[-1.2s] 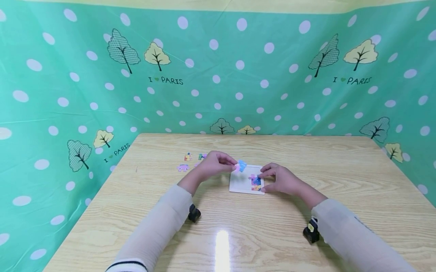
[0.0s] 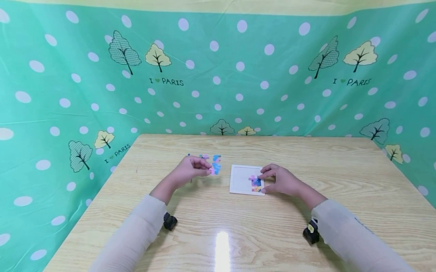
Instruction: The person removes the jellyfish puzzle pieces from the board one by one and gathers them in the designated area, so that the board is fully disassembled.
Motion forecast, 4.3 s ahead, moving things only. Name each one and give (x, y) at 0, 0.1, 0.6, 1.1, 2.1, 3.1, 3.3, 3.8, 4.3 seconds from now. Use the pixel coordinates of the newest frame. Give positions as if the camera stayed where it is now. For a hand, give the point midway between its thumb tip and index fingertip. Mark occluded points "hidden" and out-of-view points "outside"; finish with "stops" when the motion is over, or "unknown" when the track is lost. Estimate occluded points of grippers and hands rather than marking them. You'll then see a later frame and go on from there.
light blue and pink puzzle piece: (215, 169) (213, 169) (197, 171) (187, 174) (178, 179) stops
left hand: (208, 172) (205, 172) (189, 175) (178, 178) (170, 183) (186, 176) (191, 175) (203, 174) (217, 174)

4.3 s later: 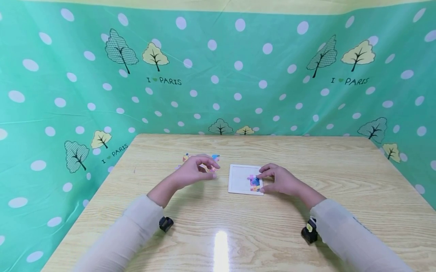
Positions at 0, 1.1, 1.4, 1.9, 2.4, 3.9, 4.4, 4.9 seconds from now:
pink and dark blue puzzle piece: (254, 181) (254, 181) (254, 181) (255, 180) (254, 180) (253, 174) (248, 173) (239, 172)
left hand: (215, 174) (246, 176) (250, 176) (251, 181) (252, 183) (249, 174) (244, 173) (235, 172)

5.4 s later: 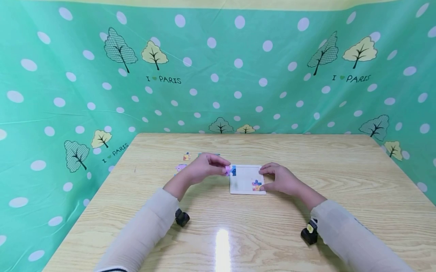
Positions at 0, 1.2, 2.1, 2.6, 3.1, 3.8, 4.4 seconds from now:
pink and dark blue puzzle piece: (230, 171) (202, 174) (194, 180) stops
left hand: (225, 170) (197, 173) (190, 181) (189, 178) (194, 173) (211, 172) (226, 174)

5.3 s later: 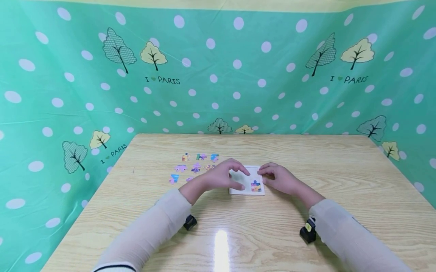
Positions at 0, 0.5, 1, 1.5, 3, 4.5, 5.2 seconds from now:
orange and purple puzzle piece: (255, 187) (255, 187) (256, 186) (256, 186) (234, 179) (209, 180) hidden
left hand: (245, 183) (253, 186) (253, 187) (254, 188) (232, 177) (207, 179) unknown

